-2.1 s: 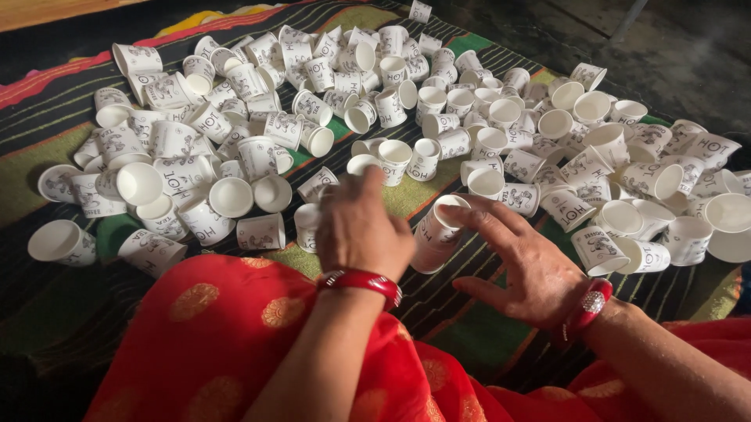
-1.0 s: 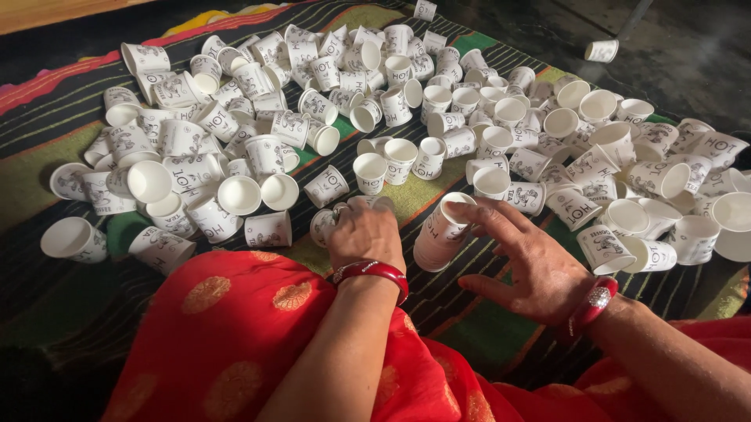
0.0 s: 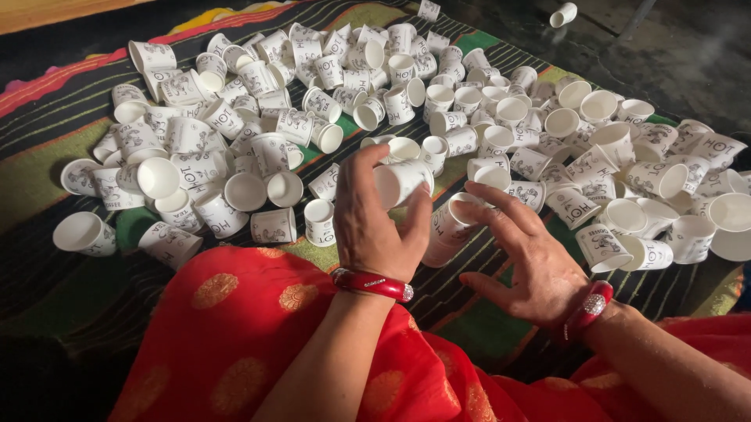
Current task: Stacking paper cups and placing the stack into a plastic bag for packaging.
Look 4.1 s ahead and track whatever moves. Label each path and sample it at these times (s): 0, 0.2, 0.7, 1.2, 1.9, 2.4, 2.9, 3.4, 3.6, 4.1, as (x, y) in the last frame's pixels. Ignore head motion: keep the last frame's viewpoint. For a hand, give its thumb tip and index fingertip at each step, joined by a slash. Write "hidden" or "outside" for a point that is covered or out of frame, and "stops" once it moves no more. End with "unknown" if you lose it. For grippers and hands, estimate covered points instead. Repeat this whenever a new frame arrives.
white printed paper cup: (402, 183) (409, 174) (460, 190) (465, 207) hidden hidden hidden hidden hidden hidden
white printed paper cup: hidden hidden (367, 194) (367, 194) (367, 194) (371, 206) (385, 197) (422, 174) (435, 182) (444, 190)
left hand: (422, 178)/(387, 153) (434, 190)/(386, 155) (476, 206)/(455, 157) (481, 223)/(469, 184) (364, 197)/(343, 135) (357, 192)/(358, 182) (377, 188)/(367, 187) (435, 182)/(404, 134) (450, 197)/(436, 140) (471, 198)/(452, 148)
right hand: (470, 283)/(463, 205) (469, 285)/(462, 205) (472, 291)/(487, 179) (471, 293)/(479, 183) (469, 286)/(459, 195) (471, 287)/(458, 193) (468, 289)/(455, 195) (468, 290)/(458, 194) (466, 288)/(469, 193) (466, 293)/(476, 190)

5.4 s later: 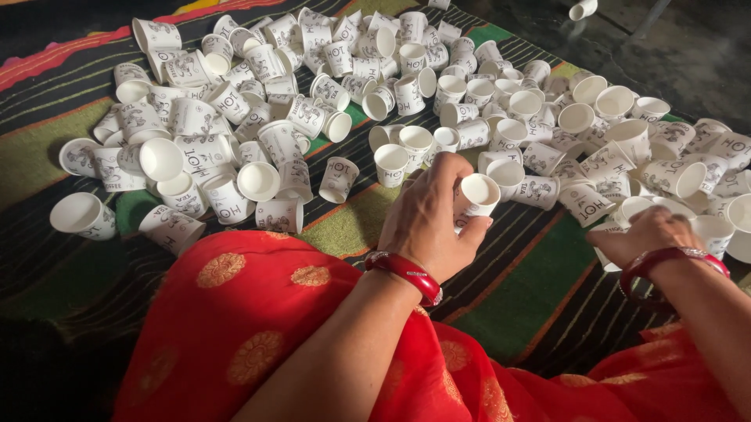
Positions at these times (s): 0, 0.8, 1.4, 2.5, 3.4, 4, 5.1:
white printed paper cup: (614, 245) (551, 168) (490, 199) hidden hidden hidden hidden
white printed paper cup: (505, 176) (505, 176) (505, 176) (521, 187) (531, 180) (553, 167) (489, 199)
left hand: (485, 218)/(467, 177) (482, 222)/(456, 190) (480, 237)/(459, 199) (483, 233)/(447, 202) (483, 233)/(448, 202) (483, 233)/(453, 200) (485, 241)/(461, 195)
right hand: (589, 235)/(641, 227) (525, 192)/(589, 137) (483, 233)/(509, 183) (504, 244)/(509, 202) (517, 198)/(531, 183) (556, 177)/(576, 157) (493, 225)/(501, 174)

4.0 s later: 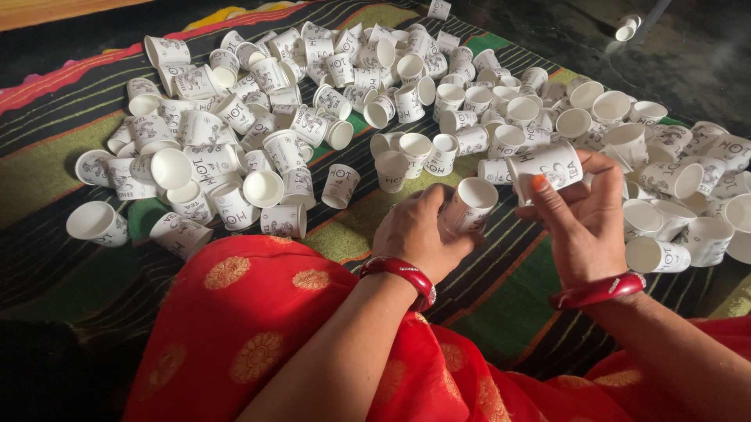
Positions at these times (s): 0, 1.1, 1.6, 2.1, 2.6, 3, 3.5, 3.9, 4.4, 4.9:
white printed paper cup: (544, 171) (481, 204) hidden hidden hidden hidden hidden hidden hidden hidden
white printed paper cup: (537, 197) (537, 197) (537, 197) (536, 218) (528, 216) (542, 163) (486, 200) hidden hidden hidden
left hand: (478, 237)/(448, 206) (479, 245)/(456, 200) (491, 237)/(453, 206) (490, 237)/(451, 203) (490, 237)/(453, 202) (488, 239)/(460, 202) (493, 239)/(469, 201) (487, 238)/(460, 204) (494, 246)/(460, 207) (492, 246)/(458, 206)
right hand: (547, 181)/(567, 161) (486, 229)/(493, 179) (520, 228)/(556, 161) (527, 238)/(543, 202) (512, 242)/(522, 211) (546, 168)/(598, 151) (492, 217)/(495, 180) (502, 192)/(492, 162) (479, 217)/(486, 158) (488, 229)/(502, 186)

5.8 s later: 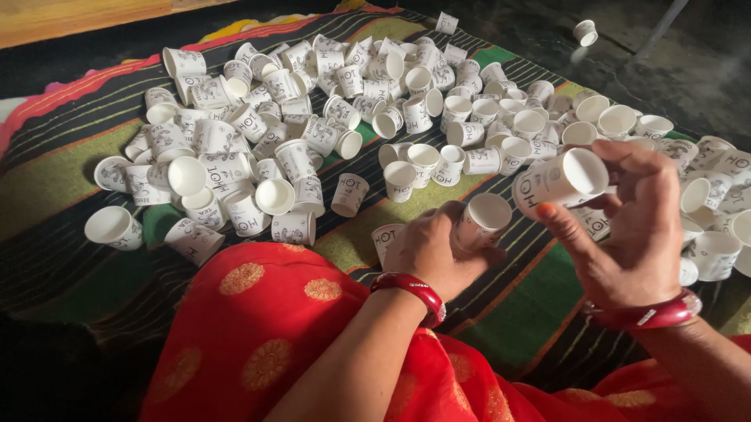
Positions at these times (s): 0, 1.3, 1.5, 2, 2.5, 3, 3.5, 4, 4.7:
white printed paper cup: (561, 182) (494, 213) (492, 216) hidden hidden hidden hidden hidden hidden
white printed paper cup: hidden hidden hidden hidden hidden (525, 258) (543, 188) (531, 189) (511, 196)
white printed paper cup: hidden hidden hidden hidden hidden (553, 269) (539, 274) stops
left hand: (500, 253)/(466, 217) (484, 256)/(470, 214) (482, 259)/(467, 214) (502, 257)/(468, 219) stops
right hand: (543, 208)/(601, 154) (490, 244)/(511, 192) (487, 246)/(507, 195) (640, 173)/(700, 138) (628, 238)/(659, 257) (539, 254)/(527, 232) (566, 196)/(555, 180) (555, 200)/(563, 183) (517, 223)/(549, 161)

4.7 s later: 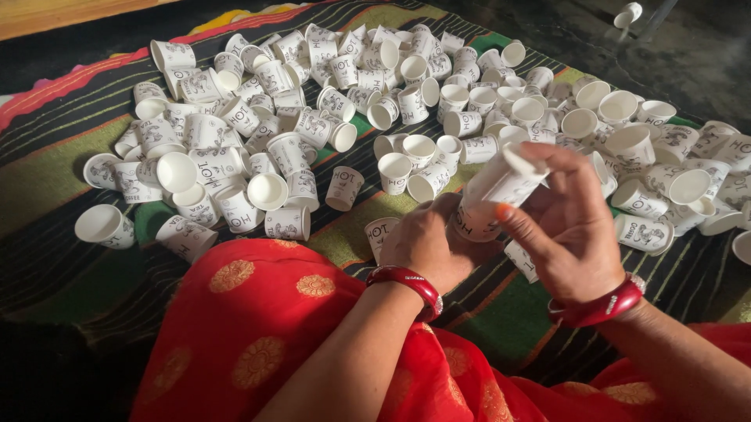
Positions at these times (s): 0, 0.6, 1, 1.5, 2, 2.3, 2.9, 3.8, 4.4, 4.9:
stack of white paper cups: (479, 215) (484, 211) (483, 212) (481, 212) (478, 208) (478, 209) (474, 214) (477, 213) (486, 199) (488, 202)
white printed paper cup: hidden hidden hidden (521, 215) (538, 190) (542, 156) (521, 163) (485, 198) hidden hidden
left hand: (499, 249)/(465, 211) (501, 251)/(466, 206) (499, 252)/(461, 204) (498, 253)/(462, 205) (496, 248)/(461, 208) (497, 250)/(461, 209) (491, 250)/(459, 207) (488, 251)/(459, 210) (496, 235)/(461, 157) (497, 228)/(476, 181)
right hand: (510, 211)/(543, 147) (521, 161)/(516, 141) (529, 226)/(512, 170) (524, 231)/(521, 179) (515, 222)/(526, 172) (527, 186)/(568, 139) (526, 188)/(560, 112) (479, 227)/(493, 176) (494, 227)/(515, 153) (506, 224)/(518, 167)

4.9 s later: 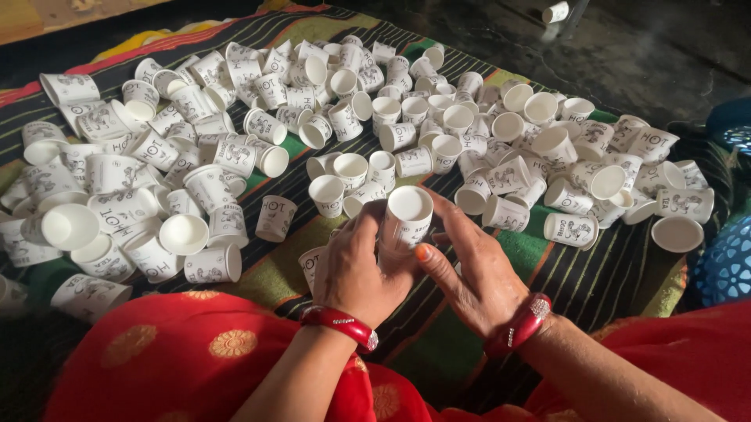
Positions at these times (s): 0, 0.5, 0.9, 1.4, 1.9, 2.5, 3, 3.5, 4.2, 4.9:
white printed paper cup: (474, 196) (474, 196) (474, 196) (468, 191) (445, 240) (443, 300) (447, 273) (459, 233) (464, 192) (404, 212)
left hand: (418, 251)/(392, 206) (425, 248)/(388, 209) (422, 251)/(378, 234) (424, 251)/(376, 235) (422, 253)/(384, 226) (422, 255)/(388, 216) (422, 254)/(386, 228) (420, 252)/(383, 217) (425, 252)/(387, 210) (416, 248)/(388, 209)
right hand: (418, 251)/(428, 189) (427, 238)/(433, 199) (434, 238)/(440, 184) (445, 226)/(477, 184) (443, 238)/(444, 234) (437, 301)/(441, 297) (450, 261)/(448, 243) (443, 261)/(452, 200) (457, 198)/(482, 157) (407, 232)/(417, 191)

